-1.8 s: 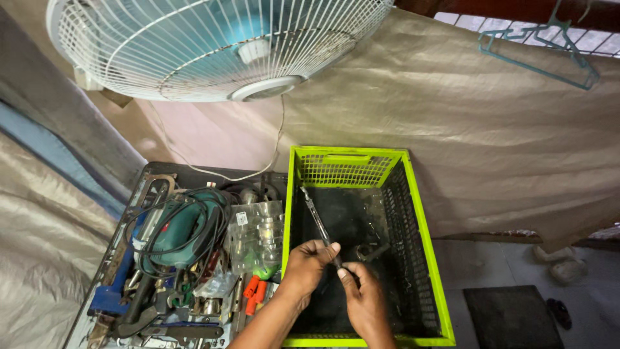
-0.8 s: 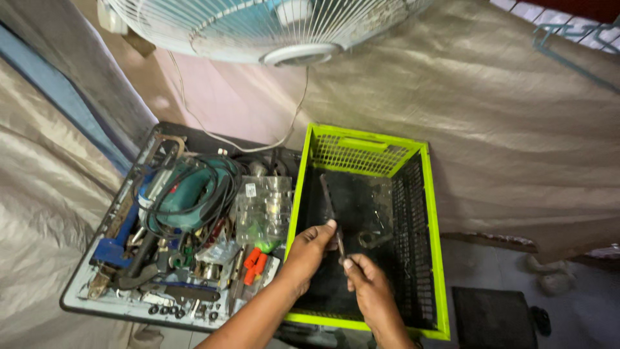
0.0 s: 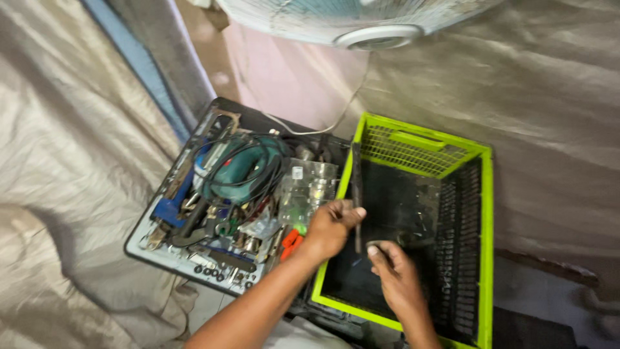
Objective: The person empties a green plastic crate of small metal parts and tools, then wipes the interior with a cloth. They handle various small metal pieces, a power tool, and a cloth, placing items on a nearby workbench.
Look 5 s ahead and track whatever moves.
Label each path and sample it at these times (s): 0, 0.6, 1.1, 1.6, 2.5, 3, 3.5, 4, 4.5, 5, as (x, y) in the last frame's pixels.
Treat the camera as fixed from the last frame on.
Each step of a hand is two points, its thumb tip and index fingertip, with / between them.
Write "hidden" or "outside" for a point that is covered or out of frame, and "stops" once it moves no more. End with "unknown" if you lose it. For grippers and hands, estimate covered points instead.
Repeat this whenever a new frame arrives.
long dark metal bar: (357, 199) (146, 197) (182, 188) (185, 186) (180, 198) (181, 195) (178, 207) stops
thin metal rod: hidden hidden hidden (391, 225) (391, 225) (391, 225) (382, 208) (372, 189) (315, 201) hidden
left hand: (361, 213)/(359, 219) (159, 204)/(155, 218) (181, 215)/(170, 216) (186, 211)/(172, 207) (175, 220)/(170, 218) (165, 231)/(155, 225) (211, 246)/(208, 234) (298, 227)/(297, 218) (315, 214)/(319, 214) (302, 262)/(295, 261)
right hand: (372, 250)/(368, 247) (395, 255)/(392, 248) (403, 260)/(402, 257) (407, 263)/(406, 260) (447, 240)/(450, 234) (402, 222)/(405, 218) (402, 228)/(397, 221) (376, 204)/(375, 208) (321, 219)/(325, 218) (393, 217)/(395, 213)

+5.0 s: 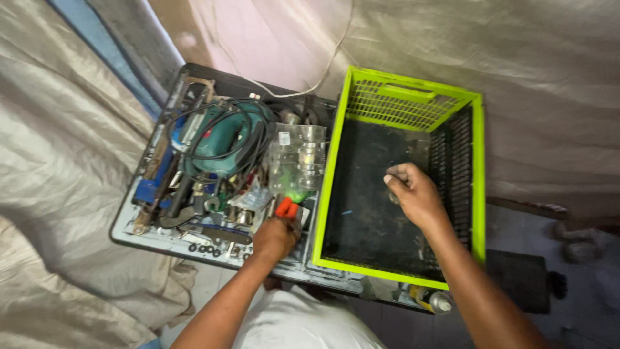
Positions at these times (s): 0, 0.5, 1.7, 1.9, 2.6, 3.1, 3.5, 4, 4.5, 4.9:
small blue piece: (347, 211) (347, 211) hidden hidden (354, 210) (303, 191) (226, 248) (252, 256) hidden hidden
left hand: (297, 232)/(290, 231) (290, 243)/(292, 245) (296, 223)/(292, 217) (299, 223)/(296, 214) (345, 217)/(346, 207) (298, 198)/(296, 191) (225, 251)/(222, 247) (247, 262)/(247, 252) (244, 261)/(241, 253) (241, 261)/(238, 255)
right hand: (385, 178)/(387, 174) (353, 214)/(356, 208) (341, 218)/(346, 212) (340, 215)/(342, 208) (354, 214)/(355, 207) (343, 210)/(345, 186) (373, 196)/(375, 178) (464, 155)/(465, 148) (405, 183)/(407, 182) (408, 195)/(408, 194)

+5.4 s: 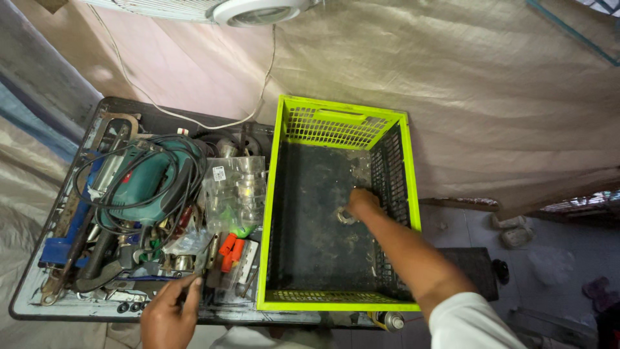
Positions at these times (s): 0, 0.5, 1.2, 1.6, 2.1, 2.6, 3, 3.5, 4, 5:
small silver metal bit: hidden (309, 212) (299, 234) (295, 235) (287, 241) (182, 272) hidden hidden hidden hidden
round metal ring: (346, 215) (346, 215) (346, 215) (346, 215) (346, 215) (346, 215) (346, 215) (346, 215) (339, 212) (340, 201)
left hand: (197, 281)/(195, 275) (284, 245)/(282, 227) (295, 242)/(291, 234) (291, 242)/(289, 236) (283, 247)/(283, 241) (182, 278)/(176, 278) (197, 296)/(193, 294) (200, 301)/(195, 296) (192, 301)/(188, 299) (205, 276)/(203, 274)
right hand: (348, 209)/(354, 206) (316, 210)/(309, 213) (315, 217)/(309, 234) (303, 237)/(299, 235) (295, 236)/(294, 237) (326, 208)/(323, 211) (334, 210)/(333, 213) (402, 170)/(400, 174) (337, 210)/(344, 210) (334, 201)/(335, 201)

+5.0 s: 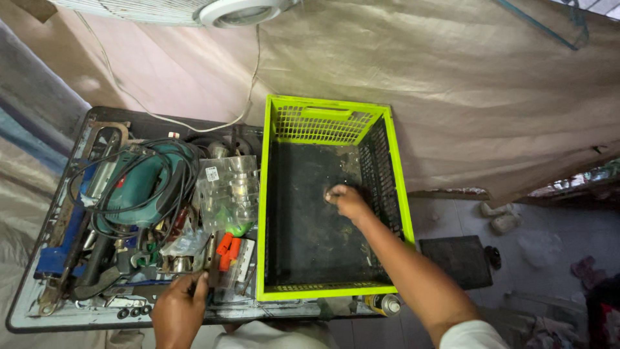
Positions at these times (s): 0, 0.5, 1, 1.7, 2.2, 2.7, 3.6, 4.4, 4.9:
round metal ring: (331, 196) (278, 218) (270, 230) (169, 272) (188, 290) (192, 292) hidden (189, 298) (189, 298)
grey cylindrical metal socket: (344, 208) (344, 208) (344, 208) (344, 208) (344, 208) (344, 208) (332, 187) (316, 237) (308, 239)
left hand: (203, 276)/(201, 275) (266, 233)/(265, 227) (259, 237)/(269, 238) (155, 279)/(158, 278) (185, 298)/(186, 297) (175, 296)/(167, 302) (179, 255)/(172, 250) (294, 238)/(287, 225) (290, 237)/(284, 221)
right hand: (326, 197)/(327, 196) (287, 226)/(286, 221) (285, 225)/(285, 216) (298, 215)/(297, 201) (328, 184)/(329, 172) (343, 186)/(345, 175) (328, 194)/(336, 187) (311, 220)/(308, 221) (315, 229)/(312, 212)

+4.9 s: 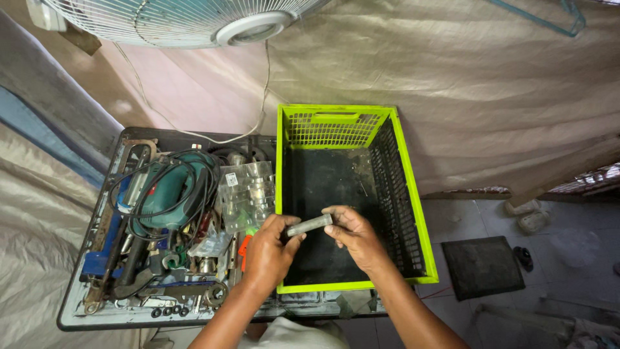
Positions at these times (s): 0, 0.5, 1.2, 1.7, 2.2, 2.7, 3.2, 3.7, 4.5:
grey cylindrical metal socket: (309, 225) (313, 228) (273, 238) (283, 239) (306, 228) (304, 240) (306, 242) (308, 242) (311, 228)
left hand: (303, 235)/(297, 221) (316, 236)/(308, 224) (284, 245)/(280, 230) (295, 245)/(297, 228) (309, 241)/(303, 228) (326, 244)/(318, 229) (326, 245)/(318, 228) (325, 245)/(319, 228) (315, 238)/(315, 225)
right hand: (328, 228)/(324, 213) (326, 230)/(319, 219) (296, 246)/(296, 229) (300, 250)/(303, 230) (337, 228)/(332, 215) (324, 241)/(314, 227) (326, 238)/(319, 218) (327, 238)/(320, 220) (327, 232)/(322, 222)

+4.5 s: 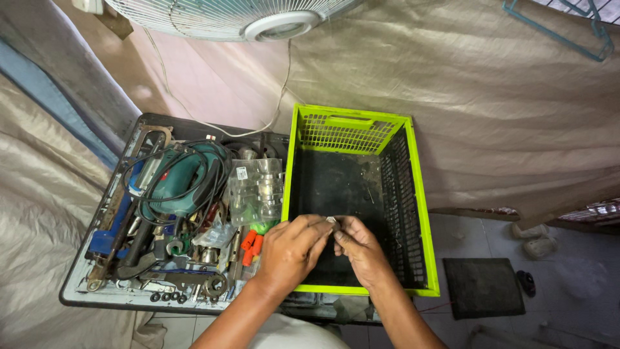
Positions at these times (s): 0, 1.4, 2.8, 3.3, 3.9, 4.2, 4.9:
grey cylindrical metal socket: (331, 222) (333, 231) (314, 230) (235, 240) (212, 290) (219, 285) (225, 281)
left hand: (326, 236)/(327, 223) (332, 239)/(330, 220) (307, 238)/(304, 225) (239, 250)/(231, 238) (214, 310)/(206, 314) (228, 299)/(216, 305) (238, 288)/(227, 299)
right hand: (336, 232)/(331, 222) (337, 234)/(332, 221) (317, 240)/(323, 226) (336, 219)/(337, 203) (342, 218)/(340, 209) (343, 222)/(341, 214) (343, 233)/(343, 226)

